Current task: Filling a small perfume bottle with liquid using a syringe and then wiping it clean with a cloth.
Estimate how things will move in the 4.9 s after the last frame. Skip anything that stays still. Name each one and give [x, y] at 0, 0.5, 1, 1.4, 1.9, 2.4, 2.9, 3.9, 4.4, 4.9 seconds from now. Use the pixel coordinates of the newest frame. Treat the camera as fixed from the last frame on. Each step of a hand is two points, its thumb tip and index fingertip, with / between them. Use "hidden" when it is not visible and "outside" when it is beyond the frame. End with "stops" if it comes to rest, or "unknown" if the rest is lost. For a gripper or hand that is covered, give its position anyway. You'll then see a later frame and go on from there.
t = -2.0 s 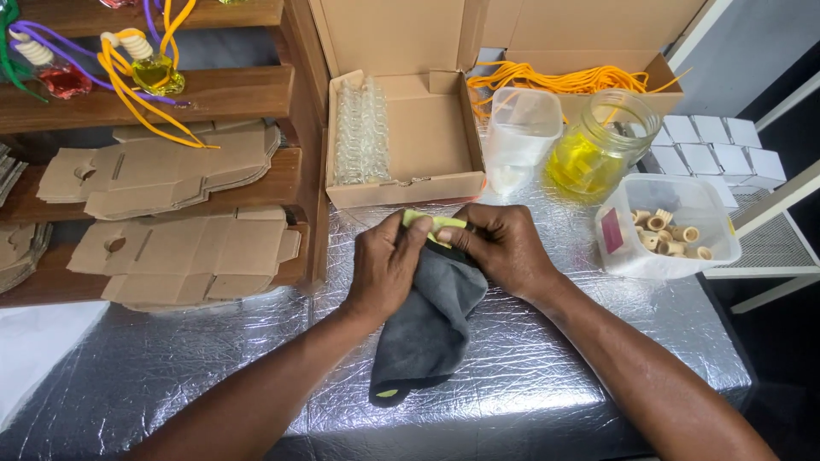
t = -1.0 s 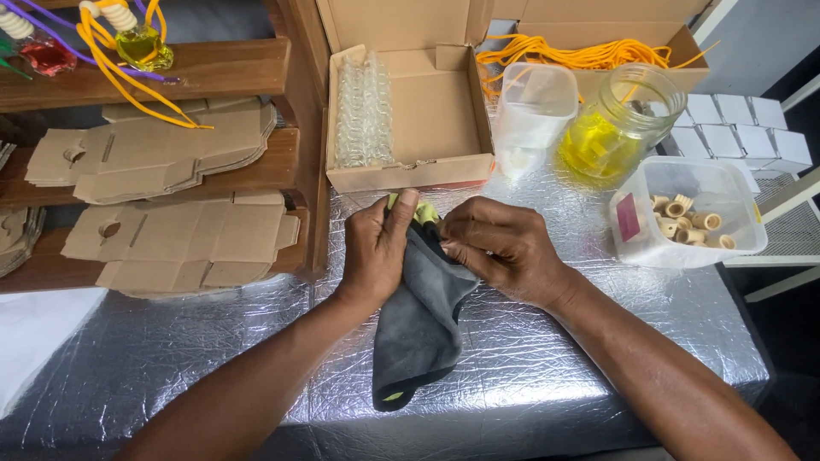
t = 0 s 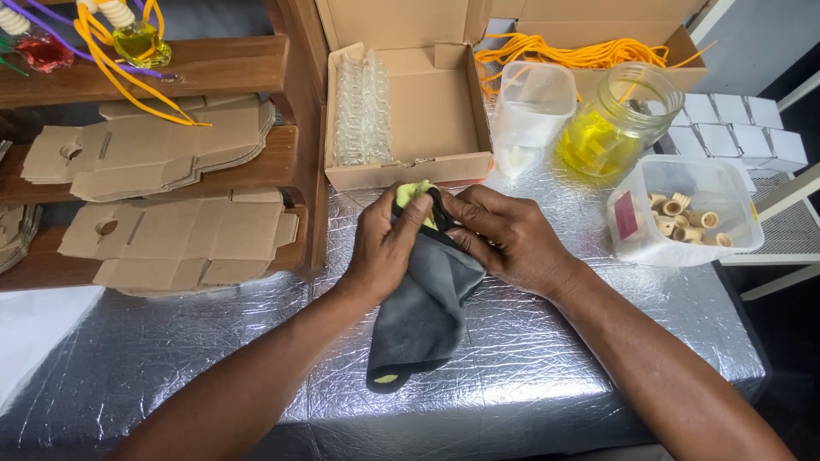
left hand: [433, 195]/[436, 211] [456, 235]/[442, 197] [428, 208]/[440, 204] [411, 196]/[425, 211] [415, 195]/[431, 213] [430, 198]/[432, 209] [453, 213]/[443, 200] [434, 197]/[437, 206] [416, 188]/[418, 233] [420, 194]/[423, 228]
right hand: [450, 227]/[431, 192] [448, 227]/[436, 194] [442, 234]/[432, 189] [440, 232]/[432, 219] [434, 232]/[448, 240] [439, 217]/[457, 233] [448, 211]/[454, 225] [440, 222]/[463, 236] [441, 227]/[458, 241] [443, 228]/[452, 237]

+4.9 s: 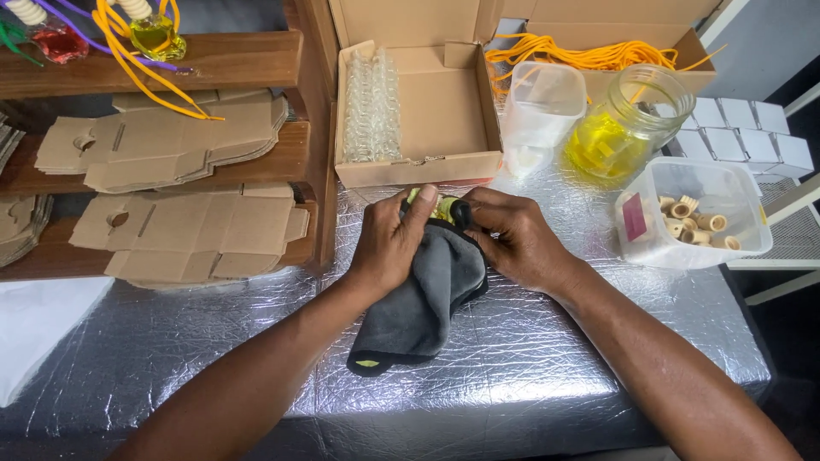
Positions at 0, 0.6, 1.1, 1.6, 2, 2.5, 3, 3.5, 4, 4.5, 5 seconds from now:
left hand: [430, 192]/[431, 226] [429, 189]/[435, 223] [418, 189]/[435, 218] [457, 213]/[449, 212] [464, 218]/[451, 202] [426, 188]/[442, 211] [417, 181]/[428, 215] [428, 190]/[443, 207] [458, 224]/[455, 198] [444, 191]/[447, 204] [425, 179]/[435, 216]
right hand: [452, 226]/[460, 235] [457, 209]/[456, 200] [453, 231]/[442, 222] [462, 206]/[456, 201] [459, 205]/[459, 203] [456, 218]/[451, 207] [450, 225]/[442, 210] [456, 213]/[446, 198] [464, 200]/[457, 192] [457, 207]/[445, 190] [456, 215]/[445, 198]

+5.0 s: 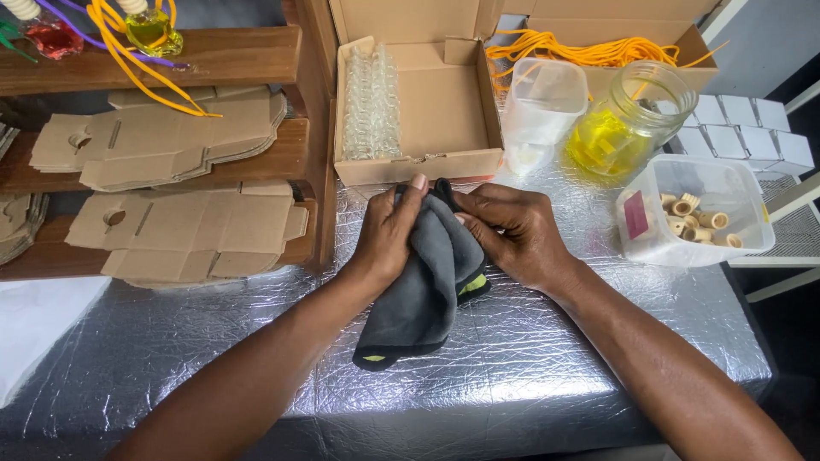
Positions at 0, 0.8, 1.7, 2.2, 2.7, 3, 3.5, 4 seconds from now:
grey and yellow-green cloth: [424, 277] [432, 277] [425, 274] [427, 275] [438, 271] [432, 266] [437, 268] [441, 272]
left hand: [424, 177]/[434, 214] [474, 218]/[462, 200] [436, 171]/[446, 216] [435, 180]/[439, 216] [449, 193]/[452, 205] [423, 166]/[439, 205] [436, 179]/[440, 211] [448, 190]/[448, 212]
right hand: [455, 214]/[445, 196] [461, 200]/[450, 183] [458, 209]/[446, 193] [461, 210]/[446, 193] [451, 215]/[443, 202] [454, 215]/[453, 218] [454, 217]/[454, 225] [460, 222]/[459, 221]

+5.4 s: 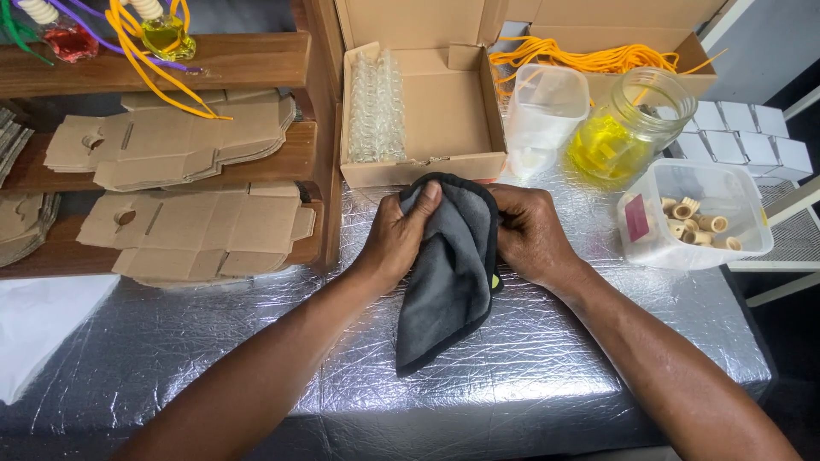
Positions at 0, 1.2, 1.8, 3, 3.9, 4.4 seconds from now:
left hand: [446, 183]/[451, 216] [447, 179]/[453, 209] [445, 179]/[453, 207] [445, 191]/[451, 214] [466, 205]/[459, 218] [471, 220]/[462, 203]
right hand: [457, 215]/[453, 211] [461, 207]/[452, 207] [463, 207]/[450, 199] [457, 208]/[445, 194] [459, 210]/[449, 198] [468, 202]/[455, 181]

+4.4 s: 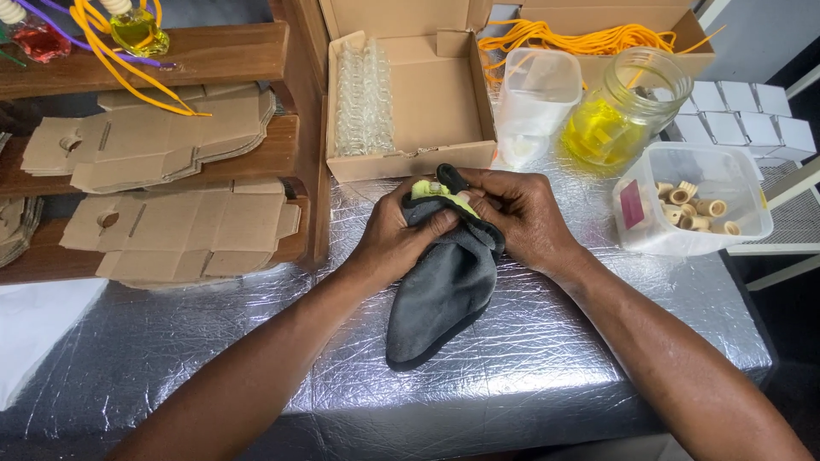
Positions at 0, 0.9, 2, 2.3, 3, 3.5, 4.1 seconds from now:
left hand: [460, 212]/[452, 194] [440, 189]/[440, 218] [453, 196]/[446, 215] [443, 181]/[449, 205] [463, 199]/[459, 206] [437, 180]/[446, 198] [449, 192]/[452, 207]
right hand: [457, 193]/[443, 172] [449, 208]/[439, 196] [455, 196]/[440, 187] [456, 196]/[440, 181] [461, 190]/[444, 176] [455, 198]/[438, 177] [460, 195]/[444, 173]

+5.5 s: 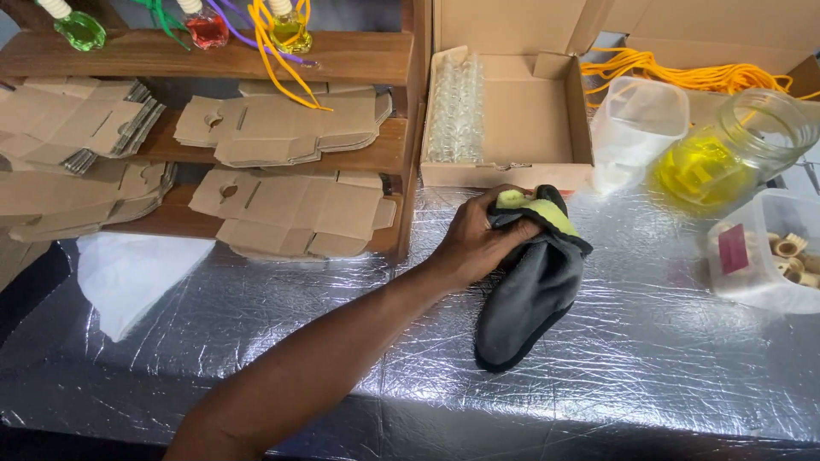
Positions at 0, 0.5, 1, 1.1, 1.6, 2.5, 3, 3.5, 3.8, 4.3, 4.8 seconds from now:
grey and yellow-green cloth: [536, 275] [525, 275] [528, 271] [533, 279] [524, 287] [520, 281] [517, 277] [522, 278] [520, 280] [522, 282] [526, 282]
left hand: [544, 218]/[537, 207] [530, 200]/[532, 209] [531, 203]/[531, 218] [527, 207]/[532, 217] [528, 223]/[534, 226] [544, 204]/[528, 224] [547, 217]/[534, 213] [548, 216]/[542, 217] [535, 212]/[529, 219] [546, 222]/[538, 215] [550, 227]/[541, 216]

